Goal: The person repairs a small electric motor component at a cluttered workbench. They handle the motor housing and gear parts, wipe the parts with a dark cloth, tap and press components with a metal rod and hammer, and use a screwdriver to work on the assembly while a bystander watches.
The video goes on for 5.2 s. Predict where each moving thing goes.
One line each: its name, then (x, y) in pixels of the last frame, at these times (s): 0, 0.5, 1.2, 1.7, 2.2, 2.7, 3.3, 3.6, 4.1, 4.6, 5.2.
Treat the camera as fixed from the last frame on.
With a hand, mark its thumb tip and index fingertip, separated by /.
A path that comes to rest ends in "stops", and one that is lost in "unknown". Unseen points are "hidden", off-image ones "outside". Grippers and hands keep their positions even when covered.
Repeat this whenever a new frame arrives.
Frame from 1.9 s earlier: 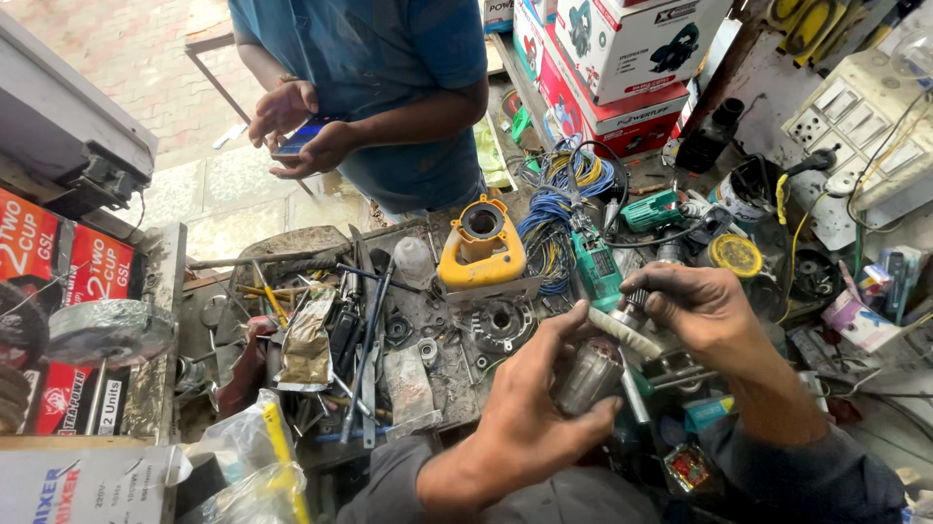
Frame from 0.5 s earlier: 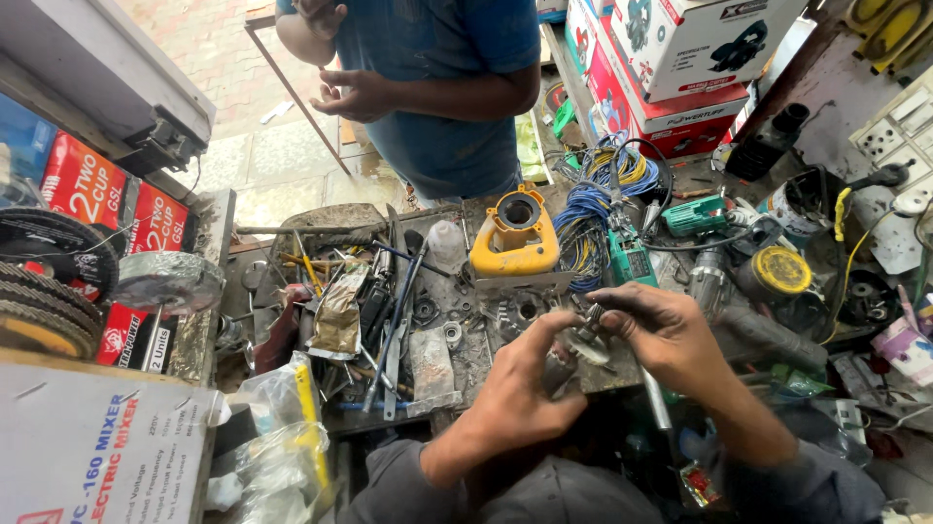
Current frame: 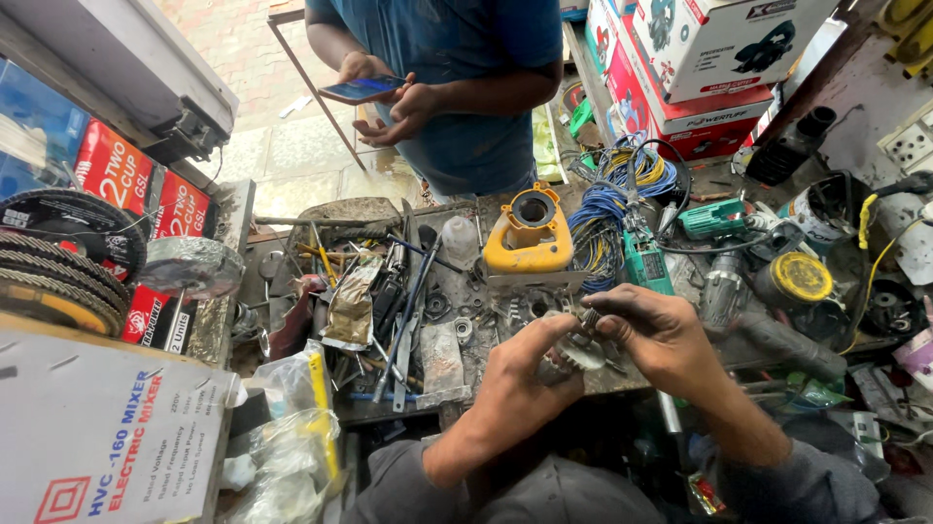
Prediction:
motor armature with white fan: (570, 352) (564, 352) (536, 320) (528, 326) (529, 338) (529, 346) (524, 346) (518, 347) (521, 347) (522, 344) (510, 345)
steel claw hammer: (666, 402) (666, 402) (666, 402) (656, 348) (646, 320) (611, 305) (608, 307) (609, 302) (581, 307) (607, 299) (645, 296)
left hand: (580, 378)/(576, 321) (572, 375)/(573, 321) (546, 339)/(540, 294) (541, 346)/(532, 304) (540, 359)/(537, 319) (540, 367)/(537, 328) (536, 369)/(532, 326) (527, 373)/(524, 331) (527, 370)/(525, 332) (532, 368)/(523, 325) (527, 357)/(506, 301)
right hand: (601, 323)/(589, 305) (600, 324)/(585, 306) (636, 344)/(666, 332) (657, 356)/(672, 347) (666, 340)/(653, 322) (636, 323)/(625, 289) (631, 332)/(623, 295) (632, 325)/(621, 299) (618, 332)/(607, 297) (619, 327)/(612, 300) (647, 326)/(635, 307)

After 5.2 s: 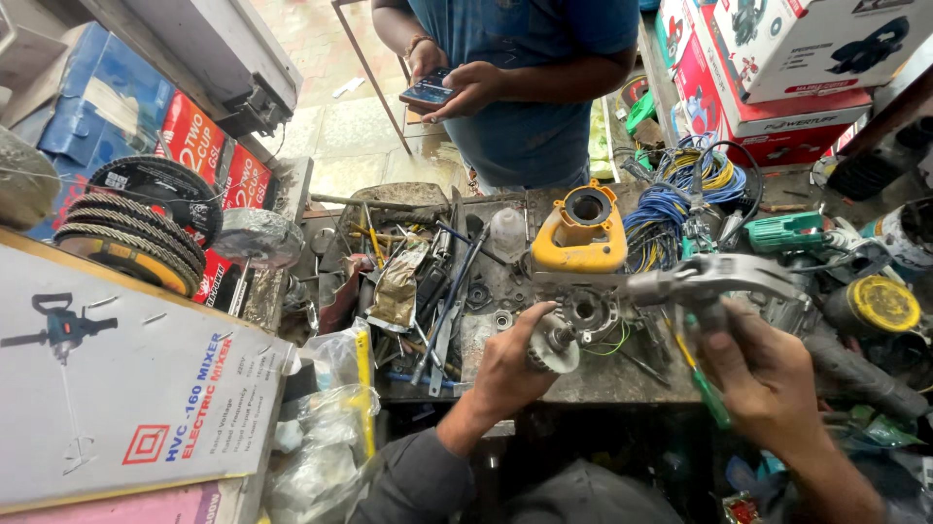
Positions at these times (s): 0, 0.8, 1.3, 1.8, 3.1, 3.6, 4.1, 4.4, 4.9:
motor armature with white fan: (551, 344) (558, 366) (521, 346) (536, 329) (525, 314) stops
steel claw hammer: (710, 310) (644, 344) (742, 337) (737, 354) (786, 302) stops
left hand: (567, 357)/(551, 299) (566, 366)/(558, 310) (550, 377)/(524, 320) (563, 349)/(538, 308) (524, 302)/(493, 278) (552, 310)/(530, 262) (556, 363)/(551, 285) (568, 374)/(549, 304) (576, 356)/(557, 300)
right hand: (700, 340)/(688, 318) (660, 372)/(662, 365) (719, 353)/(739, 342) (722, 380)/(755, 339) (604, 330)/(609, 306) (572, 349)/(571, 320) (559, 358)/(560, 327) (727, 368)/(732, 351) (788, 411)/(791, 403)

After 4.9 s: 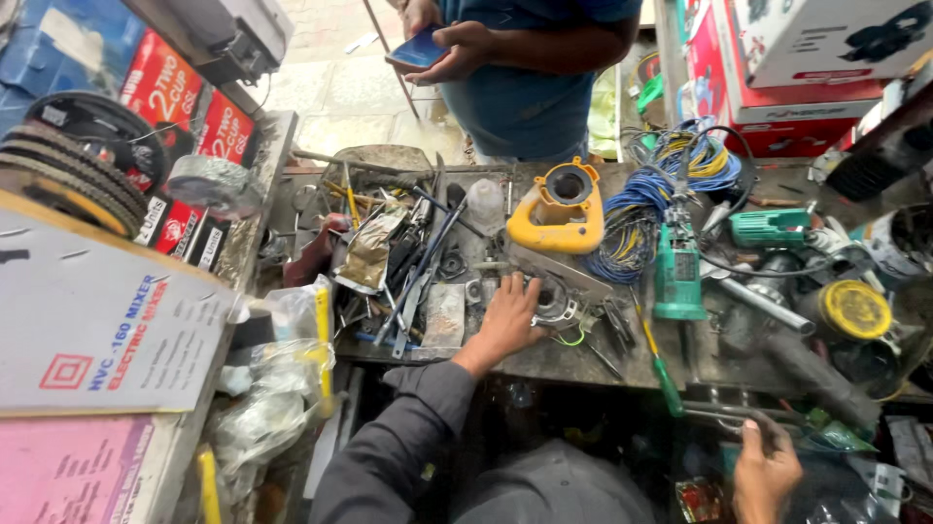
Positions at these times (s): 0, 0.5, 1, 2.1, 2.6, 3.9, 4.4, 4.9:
metal gear housing with flat base plate: (554, 295) (554, 296) (540, 300) (542, 285) (536, 258) (540, 257) (526, 248) (534, 246)
left hand: (551, 335)/(537, 278) (555, 333)/(539, 273) (528, 334)/(516, 275) (536, 315)/(562, 277) (535, 285)/(553, 245) (528, 283)/(541, 235) (509, 274)/(545, 234) (526, 274)/(559, 233)
right hand: (750, 407)/(755, 399) (711, 395)/(715, 386) (752, 450)/(758, 440) outside outside unknown

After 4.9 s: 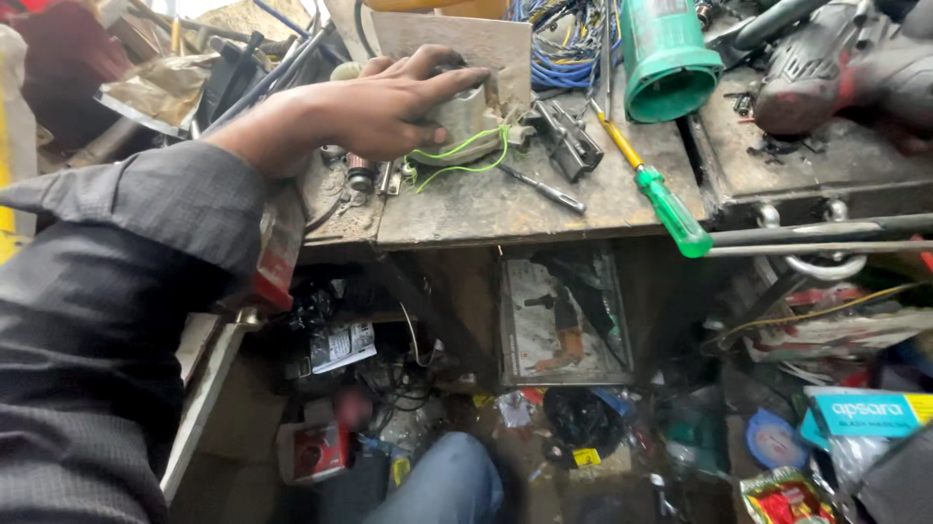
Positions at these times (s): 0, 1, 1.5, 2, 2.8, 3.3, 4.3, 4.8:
metal gear housing with flat base plate: (455, 99) (449, 108) (449, 108) (449, 108) (449, 108) (449, 108) (502, 174) (475, 155)
dark cloth: hidden (662, 340) (521, 286) (526, 277) (511, 271) (555, 193) (684, 217) (566, 178)
left hand: (446, 140)/(485, 67) (488, 287)/(535, 136) (447, 195)/(472, 207) (511, 228)/(522, 237) (505, 203)/(516, 198) (536, 140)/(541, 106) (558, 231)/(459, 168) (533, 219)/(459, 153)
right hand: (777, 488)/(759, 480) (801, 313)/(744, 301) (620, 205)/(658, 194) (544, 300)/(540, 290) (535, 295)/(543, 258) (516, 308)/(555, 232) (743, 173)/(775, 205) (568, 170)/(570, 152)

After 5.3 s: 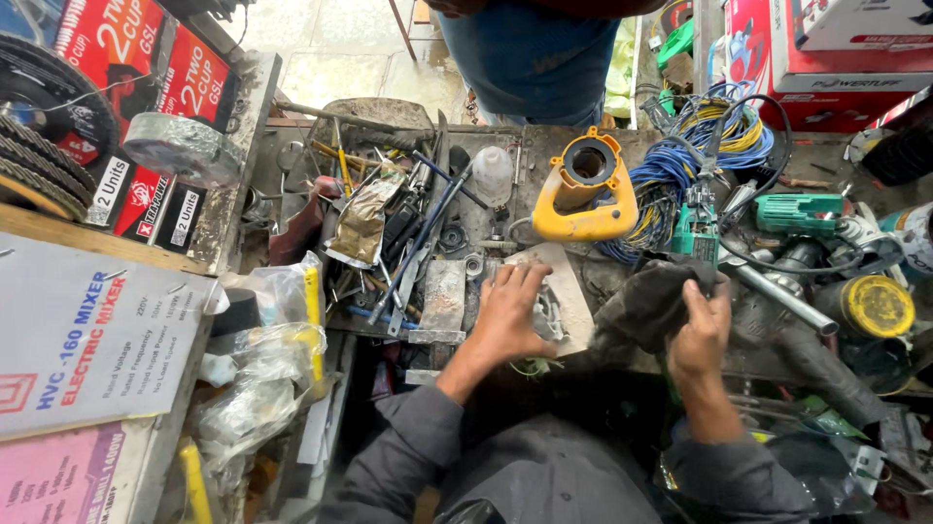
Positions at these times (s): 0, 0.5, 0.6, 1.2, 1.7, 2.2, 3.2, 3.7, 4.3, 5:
dark cloth: (652, 303) (666, 314) (670, 314) (603, 315) (578, 324) (590, 320) (622, 298) stops
left hand: (552, 352)/(546, 270) (544, 367)/(552, 275) (531, 362)/(566, 277) (529, 345)/(570, 280) (536, 348)/(572, 277) (529, 338)/(564, 265) (523, 331)/(550, 256) (530, 331)/(552, 257) (523, 331)/(553, 256) (542, 322)/(552, 256)
right hand: (688, 285)/(690, 269) (717, 283)/(718, 266) (720, 291)/(719, 274) (559, 339)/(568, 308) (566, 315)/(569, 297) (593, 308)/(586, 285) (542, 310)/(528, 303) (553, 288)/(553, 299) (556, 299)/(541, 299) (552, 311)/(534, 296)

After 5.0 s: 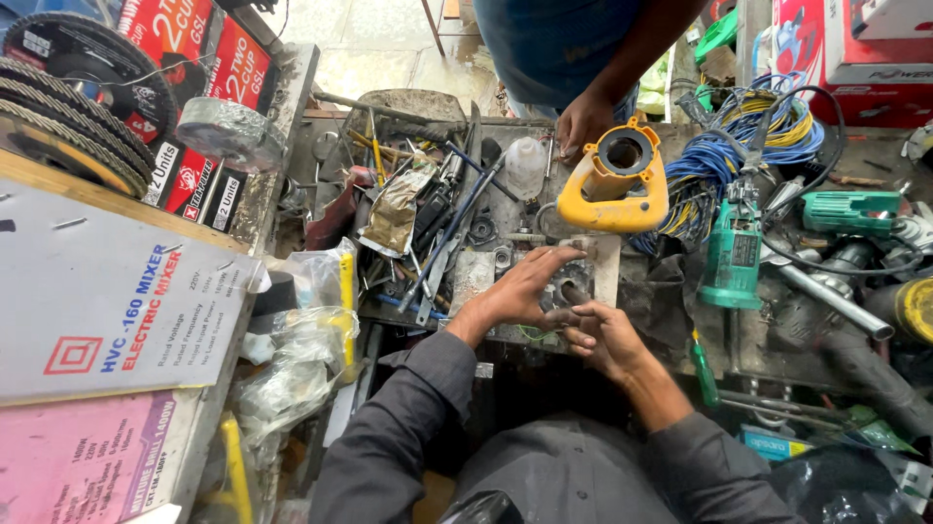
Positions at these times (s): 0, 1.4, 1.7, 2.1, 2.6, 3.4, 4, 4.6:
metal gear housing with flat base plate: (573, 290) (572, 288) (578, 291) (597, 295) (606, 293) (586, 291) (567, 292) (567, 291)
left hand: (570, 318)/(582, 251) (552, 327)/(581, 254) (569, 327)/(582, 262) (588, 321)/(590, 268) (590, 321)/(598, 254) (574, 327)/(578, 249) (550, 328)/(564, 252) (558, 317)/(567, 250)
right hand: (580, 307)/(561, 292) (604, 284)/(602, 290) (599, 252)/(598, 261) (555, 230)/(529, 221) (520, 245)/(497, 239) (629, 284)/(614, 280) (566, 318)/(555, 287) (569, 300)/(561, 310)

